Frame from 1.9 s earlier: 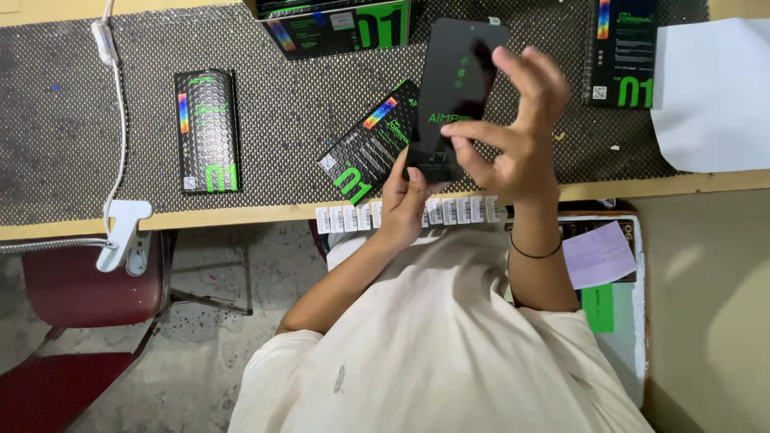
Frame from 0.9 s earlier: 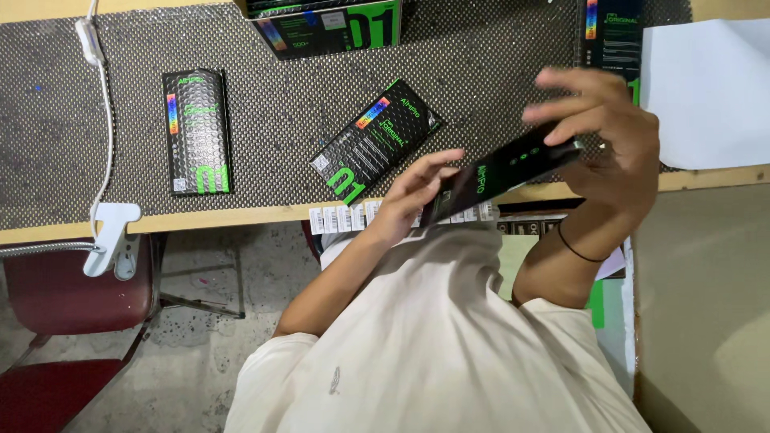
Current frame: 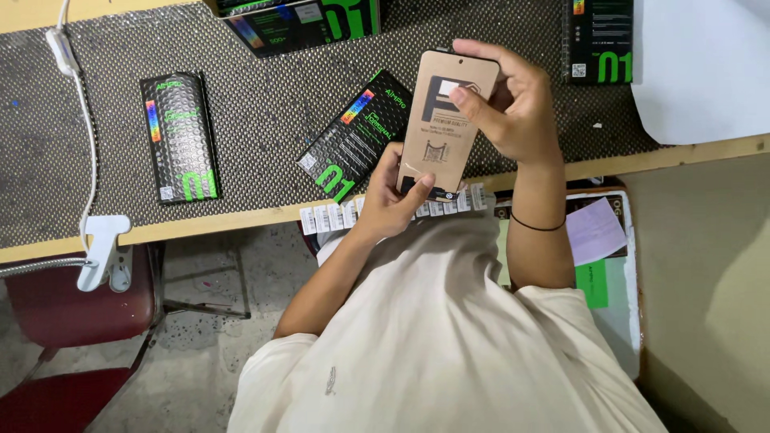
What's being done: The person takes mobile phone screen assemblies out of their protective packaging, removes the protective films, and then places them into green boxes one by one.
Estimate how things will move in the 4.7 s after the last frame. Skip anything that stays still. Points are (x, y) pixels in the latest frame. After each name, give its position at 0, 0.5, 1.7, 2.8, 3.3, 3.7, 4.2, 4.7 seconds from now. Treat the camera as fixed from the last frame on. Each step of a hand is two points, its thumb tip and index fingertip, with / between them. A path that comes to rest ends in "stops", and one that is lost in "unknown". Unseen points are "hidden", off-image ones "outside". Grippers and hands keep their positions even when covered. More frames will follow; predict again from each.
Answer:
phone screen assembly with tan back: (445, 123) (398, 107) (383, 111) (392, 116) (363, 89) (464, 67) (515, 77) (478, 90)
black and green bubble pouch: (356, 135) (356, 135) (356, 135) (356, 135) (356, 135) (361, 119) (389, 129) (381, 131)
white barcode sticker: (479, 196) (473, 191) (429, 167) (403, 147) (381, 110) (485, 88) (525, 82) (493, 86)
left hand: (428, 176)/(421, 161) (392, 154)/(375, 121) (387, 126)/(375, 119) (373, 134)/(384, 132) (378, 130)/(357, 103) (408, 134)/(353, 79) (416, 149)/(374, 96) (426, 143)/(362, 107)
right hand: (453, 93)/(454, 48) (460, 203)/(473, 179) (429, 169)/(436, 142) (389, 150)/(425, 113) (423, 145)/(428, 106) (536, 103)/(564, 82) (611, 82)/(624, 52) (576, 28)/(561, 9)

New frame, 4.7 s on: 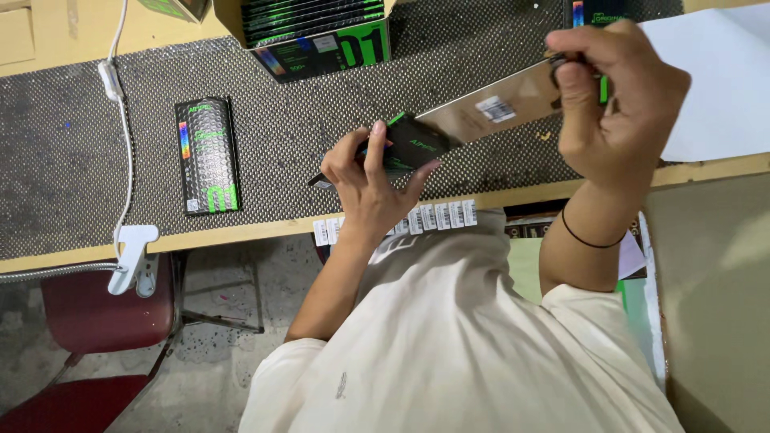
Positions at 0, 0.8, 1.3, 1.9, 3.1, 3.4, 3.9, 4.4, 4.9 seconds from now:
phone screen assembly with tan back: (481, 113) (427, 132) hidden hidden hidden hidden hidden hidden hidden
black and green bubble pouch: (391, 149) (382, 154) (370, 151) (377, 143) hidden hidden hidden hidden hidden
black and green bubble pouch: (598, 14) (598, 14) (598, 14) (598, 14) (596, 45) (603, 29) (411, 109) (419, 168) (407, 136)
left hand: (436, 162)/(376, 129) (440, 156)/(381, 130) (437, 146)/(378, 124) (432, 155)/(375, 118) outside outside (452, 144)/(368, 59) (450, 179)/(451, 140) (438, 148)/(393, 111)
right hand: (568, 58)/(556, 41) (437, 138)/(417, 125) (425, 139)/(420, 127) (427, 141)/(409, 120) (618, 80)/(634, 74) (630, 68)/(646, 62) (444, 193)/(455, 144) (484, 150)/(470, 135) (526, 20)/(533, 13)

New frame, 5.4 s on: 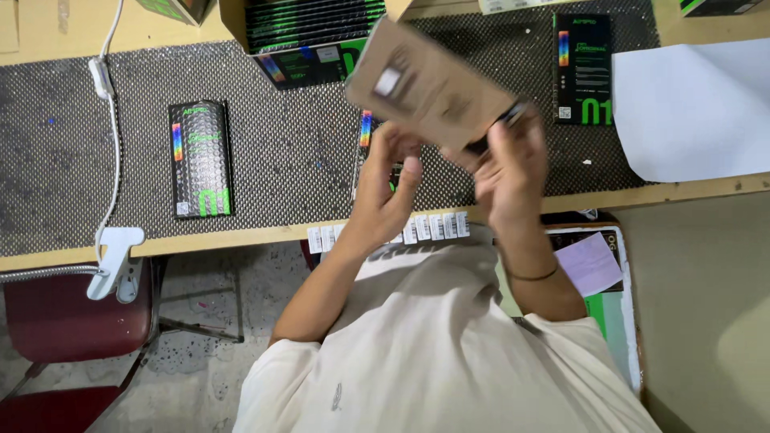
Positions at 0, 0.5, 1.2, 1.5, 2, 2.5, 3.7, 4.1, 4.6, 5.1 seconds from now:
phone screen assembly with tan back: (433, 90) (390, 123) (363, 129) (368, 131) (369, 134) (417, 170) (431, 229) (436, 195) (429, 226) (428, 227)
left hand: (412, 156)/(415, 118) (406, 183)/(346, 103) (405, 195)/(328, 121) (406, 198)/(330, 123) (405, 199)/(328, 126) (399, 202)/(377, 137) (433, 264)/(429, 252) (437, 228)/(446, 221) (421, 247)/(443, 261) (424, 251)/(439, 259)
right hand: (497, 121)/(508, 104) (421, 199)/(418, 169) (436, 217)/(445, 214) (438, 219)/(450, 219) (435, 224)/(449, 220) (441, 239)/(431, 242) (454, 251)/(454, 247) (448, 228)/(446, 218) (472, 269)/(457, 265) (467, 272)/(459, 268)

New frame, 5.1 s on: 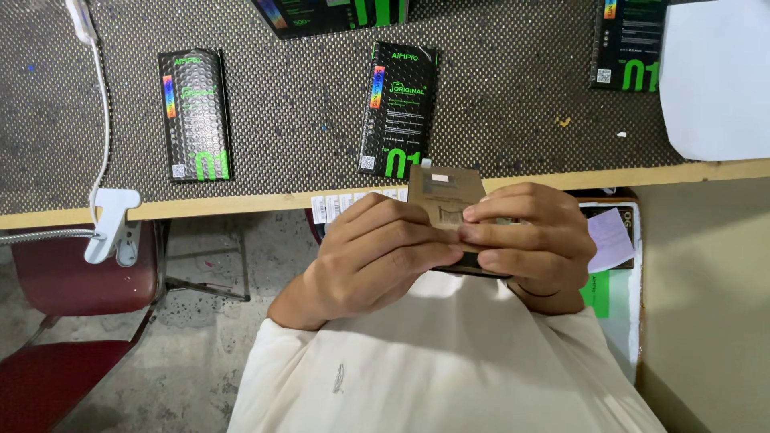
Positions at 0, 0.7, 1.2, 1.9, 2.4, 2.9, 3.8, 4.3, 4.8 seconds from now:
phone screen assembly with tan back: (448, 210) (435, 126) (450, 101) (379, 64) (416, 70) (414, 70) (411, 81) (409, 81) (404, 73)
clear protective film with green logo: hidden (435, 126) (450, 101) (465, 178) (508, 155) (507, 158) (499, 162) (495, 164) (491, 158)
left hand: (444, 241)/(460, 250) (370, 157)/(363, 157) (428, 173)/(423, 170) (409, 156)/(372, 117) (436, 166)/(374, 111) (430, 169)/(375, 120) (429, 171)/(384, 127) (427, 171)/(378, 126) (423, 167)/(372, 119)
right hand: (487, 261)/(479, 255) (512, 113)/(525, 103) (519, 46)/(521, 48) (529, 215)/(547, 204) (597, 133)/(598, 136) (594, 141)/(595, 142) (587, 147)/(588, 146) (584, 150)/(585, 150) (580, 148)/(579, 147)

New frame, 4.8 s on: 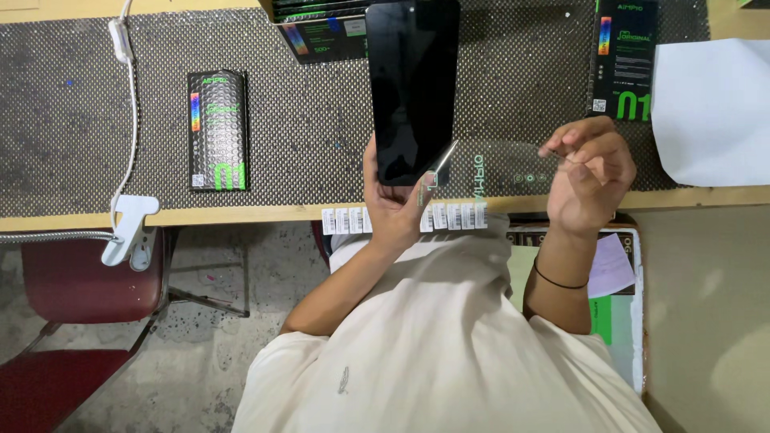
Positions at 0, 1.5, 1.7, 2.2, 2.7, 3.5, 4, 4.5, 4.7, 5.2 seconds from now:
phone screen assembly with tan back: (414, 91) (412, 88) (418, 86) (434, 111) (435, 109) (480, 133) (499, 181) (469, 137) (440, 117) (432, 111)
clear protective film with green logo: (493, 171) (387, 193) (406, 183) (441, 121) (435, 109) (480, 133) (499, 181) hidden hidden hidden
left hand: (429, 177)/(382, 132) (376, 180)/(383, 158) (388, 170)/(392, 141) (398, 177)/(408, 154) (402, 177)/(414, 151) (421, 196)/(433, 161) (445, 185)/(475, 173) (444, 183)/(446, 151) (429, 170)/(422, 130) (421, 166)/(404, 123)
right hand: (576, 163)/(575, 162) (309, 276)/(330, 279) (328, 267)/(344, 268) (544, 26)/(551, 47) (434, 189)/(424, 183) (557, 112)/(564, 69) (553, 169)/(543, 153) (481, 97)/(477, 70) (485, 125)/(477, 100) (478, 229)/(486, 211)

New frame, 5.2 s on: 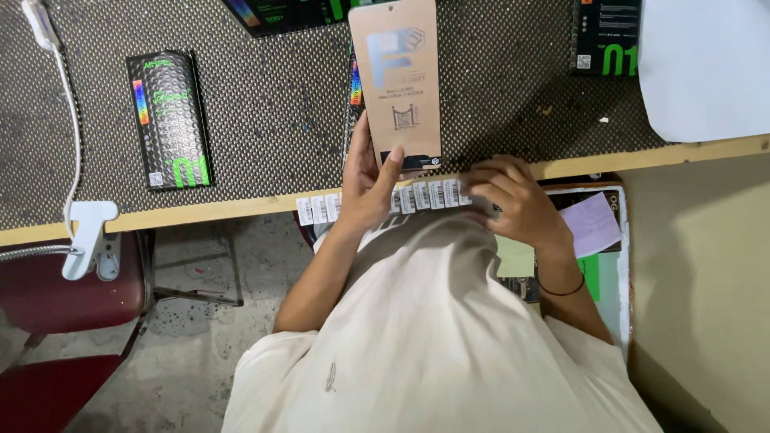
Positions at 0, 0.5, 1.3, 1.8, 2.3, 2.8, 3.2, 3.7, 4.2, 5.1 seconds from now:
phone screen assembly with tan back: (398, 87) (407, 112) (388, 112) (381, 119) (395, 117) (385, 119) (370, 103) (489, 57) (513, 60) (524, 124)
black and green bubble pouch: (356, 90) (356, 90) (356, 90) (356, 90) (356, 90) (356, 90) (356, 90) (377, 99) (372, 116) (378, 151)
white barcode sticker: (464, 191) (499, 190) (433, 183) (432, 184) (404, 155) (398, 152) (390, 123) (505, 73) (528, 74) (534, 126)
left hand: (392, 149)/(369, 102) (412, 159)/(392, 129) (398, 133)/(392, 109) (398, 143)/(388, 126) (384, 131)/(382, 160) (384, 139)/(386, 153) (367, 128)/(352, 92) (429, 125)/(353, 79) (414, 139)/(355, 71) (413, 161)/(400, 107)
right hand: (458, 209)/(465, 190) (487, 193)/(509, 205) (430, 173)/(439, 158) (436, 170)/(450, 151) (388, 156)/(421, 134) (387, 157)/(415, 108) (430, 150)/(430, 92) (558, 91)/(593, 61) (586, 92)/(616, 64) (600, 121)/(619, 91)

